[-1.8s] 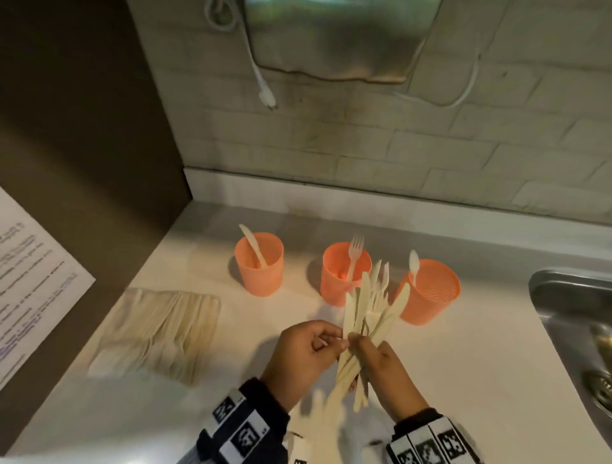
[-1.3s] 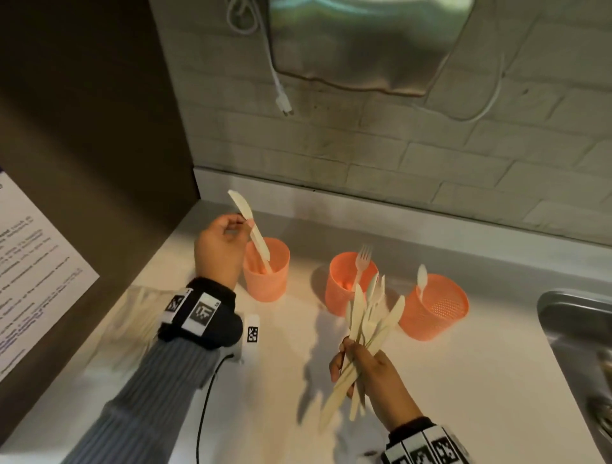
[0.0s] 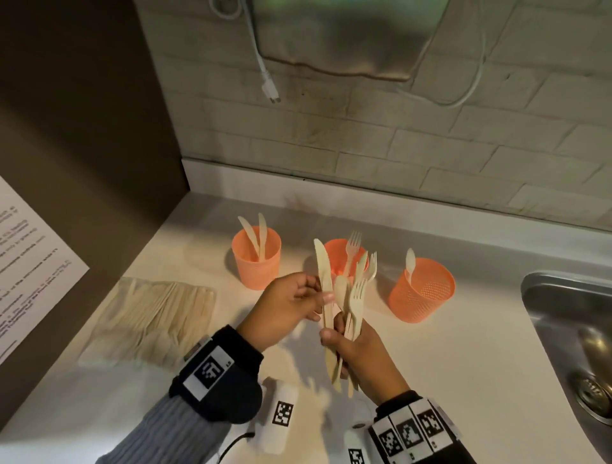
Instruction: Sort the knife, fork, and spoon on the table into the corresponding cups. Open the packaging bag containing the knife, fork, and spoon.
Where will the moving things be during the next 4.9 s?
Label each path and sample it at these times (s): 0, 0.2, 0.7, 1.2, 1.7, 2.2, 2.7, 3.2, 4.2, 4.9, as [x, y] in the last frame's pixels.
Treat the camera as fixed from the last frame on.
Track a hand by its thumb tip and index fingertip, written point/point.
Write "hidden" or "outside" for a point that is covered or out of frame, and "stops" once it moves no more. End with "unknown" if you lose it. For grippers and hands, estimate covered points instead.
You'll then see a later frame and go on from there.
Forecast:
bunch of cream cutlery: [352, 316] [354, 315] [357, 315] [360, 308] [361, 307] [365, 308] [407, 337] [493, 357] hidden hidden
cream plastic knife: [326, 292] [266, 223] [254, 235] [254, 235] hidden hidden hidden hidden hidden hidden
cream plastic knife: hidden hidden hidden [336, 289] [283, 255] [250, 234] [253, 235] [253, 235] hidden hidden
bunch of cream plastic spoons: hidden hidden hidden hidden hidden hidden [373, 306] [421, 247] [433, 273] [433, 273]
left hand: [333, 296]/[332, 294] [270, 223]/[268, 223] [250, 220]/[225, 197] [342, 306]/[339, 314] [277, 245]/[277, 256] [262, 238]/[244, 222] [378, 307]/[379, 303] [438, 232]/[437, 225] unknown
right hand: [315, 329]/[332, 337] [330, 317]/[340, 355] [345, 313]/[330, 332] [343, 314]/[342, 331] [343, 318]/[330, 321] [349, 320]/[337, 331] [384, 340]/[360, 338] [452, 359]/[438, 345] unknown

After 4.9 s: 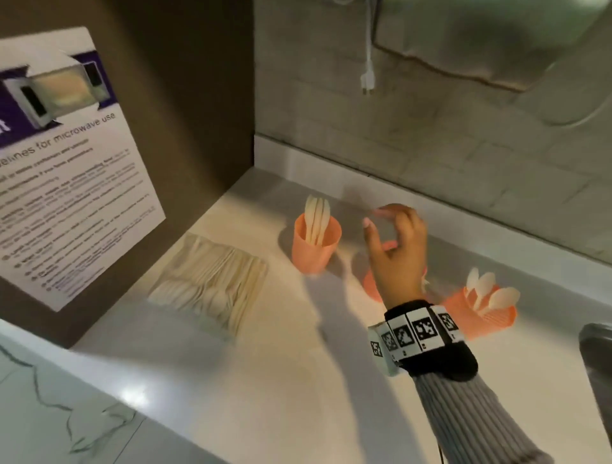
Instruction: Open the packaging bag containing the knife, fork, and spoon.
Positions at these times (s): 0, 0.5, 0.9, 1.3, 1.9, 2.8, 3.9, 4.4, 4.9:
clear plastic bag of cutlery: [210, 283] [254, 310] [298, 337] [356, 372] [413, 387] [384, 385] [361, 396] [335, 404] [331, 392]

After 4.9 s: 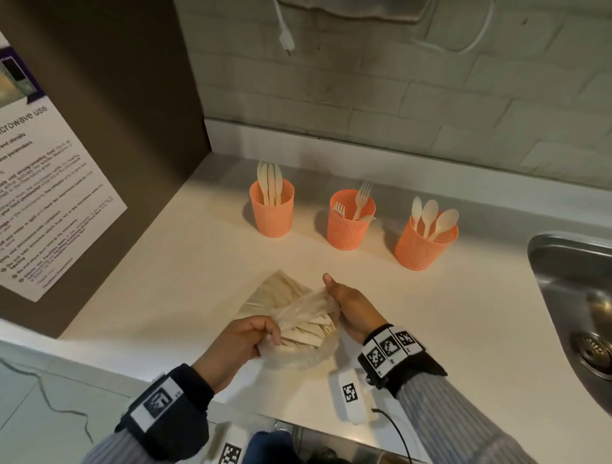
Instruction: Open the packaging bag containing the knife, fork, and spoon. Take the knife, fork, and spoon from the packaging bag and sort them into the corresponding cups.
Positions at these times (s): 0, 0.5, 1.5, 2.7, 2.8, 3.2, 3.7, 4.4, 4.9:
clear plastic bag of cutlery: [292, 320] [299, 319] [295, 311] [299, 308] [301, 310] [300, 311] [306, 311] [312, 320] [312, 320]
bunch of cream cutlery, mostly spoons: hidden hidden hidden hidden hidden [325, 308] [390, 293] [340, 250] [376, 240]
bunch of cream plastic forks: hidden hidden hidden hidden hidden hidden hidden [322, 253] [345, 242]
left hand: [262, 337]/[279, 347] [286, 318]/[302, 286] [307, 348]/[298, 288] [295, 346]/[295, 287] [297, 350]/[297, 289] [285, 344]/[278, 285] [289, 352]/[294, 299] [323, 254]/[325, 248] [342, 237]/[346, 219]
right hand: [318, 275]/[313, 299] [352, 305]/[340, 307] [303, 345]/[302, 308] [344, 311]/[339, 309] [340, 318]/[331, 310] [347, 321]/[342, 321] [387, 315]/[391, 315] [329, 250]/[311, 283] [355, 247]/[354, 255]

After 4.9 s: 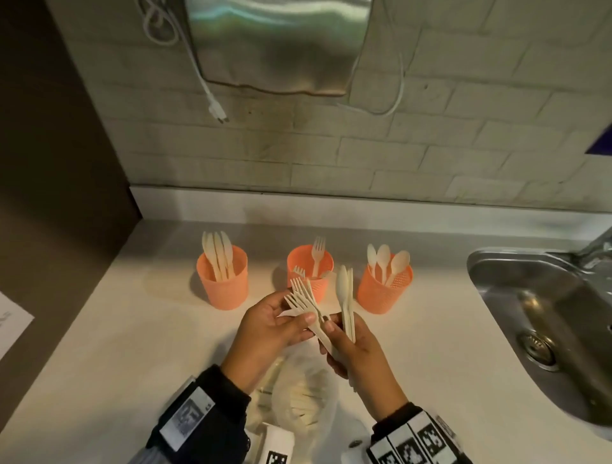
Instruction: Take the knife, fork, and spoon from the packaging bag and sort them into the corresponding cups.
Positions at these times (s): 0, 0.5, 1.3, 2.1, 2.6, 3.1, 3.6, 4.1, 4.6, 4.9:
clear plastic bag of cutlery: [292, 402] [292, 402] [292, 402] [289, 402] [283, 404] [281, 397] [277, 399] [282, 397] stops
bunch of cream cutlery, mostly spoons: [346, 311] [382, 286] [377, 285] [381, 268] stops
bunch of cream plastic forks: [314, 316] [346, 302] [298, 250] [310, 255] stops
bunch of cream plastic knives: hidden hidden hidden hidden hidden hidden hidden [304, 367] [306, 368] [371, 336]
left hand: [311, 315]/[312, 294] [342, 288]/[342, 268] [301, 234]/[293, 227] [299, 400]/[304, 389] [286, 379]/[302, 354] [289, 386]/[296, 339] [283, 386]/[290, 337] [280, 387]/[281, 342] [272, 387]/[279, 344] [271, 389]/[277, 346]
right hand: [326, 322]/[327, 331] [352, 302]/[352, 303] [387, 283]/[361, 291] [394, 261]/[409, 250] [310, 390]/[298, 383] [297, 376]/[298, 363] [286, 374]/[293, 358] [325, 371]/[321, 360] [326, 375]/[331, 358] [368, 353]/[376, 361]

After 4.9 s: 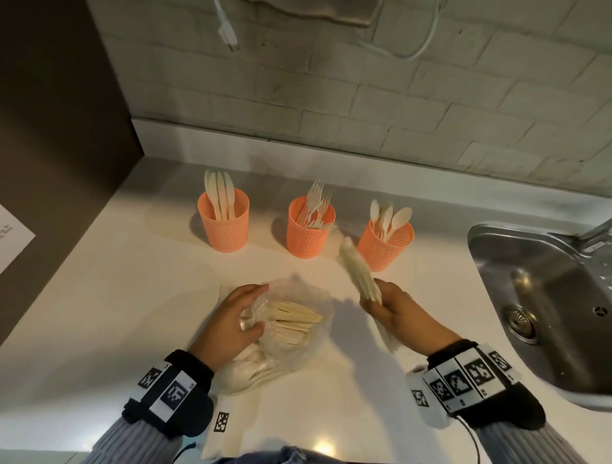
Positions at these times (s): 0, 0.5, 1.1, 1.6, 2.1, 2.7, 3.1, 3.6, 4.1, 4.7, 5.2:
clear plastic bag of cutlery: [275, 332] [247, 341] [231, 340] [233, 340] [236, 341] [235, 336] [237, 338] [246, 332] [244, 332] [214, 339] [215, 335]
bunch of cream plastic knives: [365, 285] [287, 195] [219, 195] stops
bunch of cream plastic knives: hidden hidden hidden hidden hidden hidden [259, 322] [303, 297] [316, 273] [224, 148] [212, 185]
left hand: [264, 324]/[273, 285] [235, 334]/[241, 293] [214, 336]/[222, 294] [232, 332]/[234, 290] [242, 329]/[239, 284] [237, 324]/[233, 278] [243, 326]/[241, 282] [239, 323]/[238, 278] [237, 322]/[236, 279] [204, 325]/[199, 281] [205, 323]/[200, 279]
right hand: [360, 299]/[367, 307] [268, 203]/[267, 201] [236, 201]/[254, 177] [265, 311]/[254, 307] [244, 326]/[254, 310] [256, 309]/[264, 302] [266, 337]/[277, 338] [320, 312]/[321, 311] [300, 281]/[297, 284] [202, 164]/[204, 164] [208, 192]/[221, 160]

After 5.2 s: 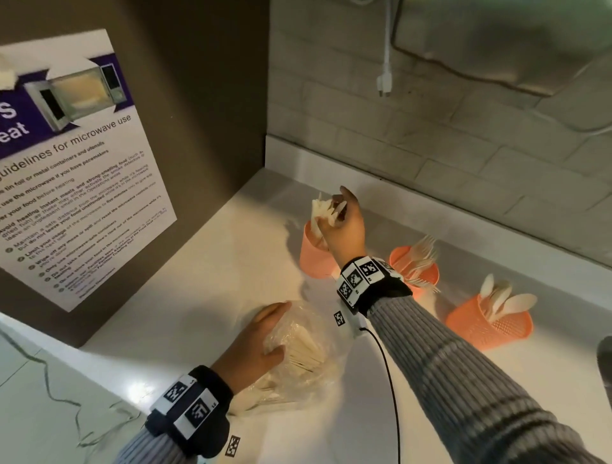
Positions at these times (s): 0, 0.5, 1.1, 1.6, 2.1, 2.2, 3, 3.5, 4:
clear plastic bag of cutlery: [292, 362] [294, 365] [333, 395] [328, 398] [330, 397] [332, 397] [358, 406] [408, 397] [408, 397]
bunch of cream plastic knives: [326, 215] [340, 228] stops
bunch of cream forks and knives: hidden hidden hidden hidden [339, 391] [341, 391] [429, 362] [447, 341] [450, 338]
left hand: [285, 345]/[293, 301] [289, 352]/[296, 304] [322, 376]/[343, 328] [317, 380]/[331, 329] [323, 382]/[338, 331] [323, 380]/[338, 330] [356, 361]/[356, 336] [428, 313]/[424, 293] [436, 303]/[445, 292]
right hand: [321, 220]/[340, 193] [370, 269]/[380, 247] [337, 378]/[344, 350] [323, 380]/[335, 346] [329, 381]/[341, 347] [329, 388]/[338, 349] [429, 406]/[420, 373] [426, 373]/[437, 348] [464, 354]/[436, 350]

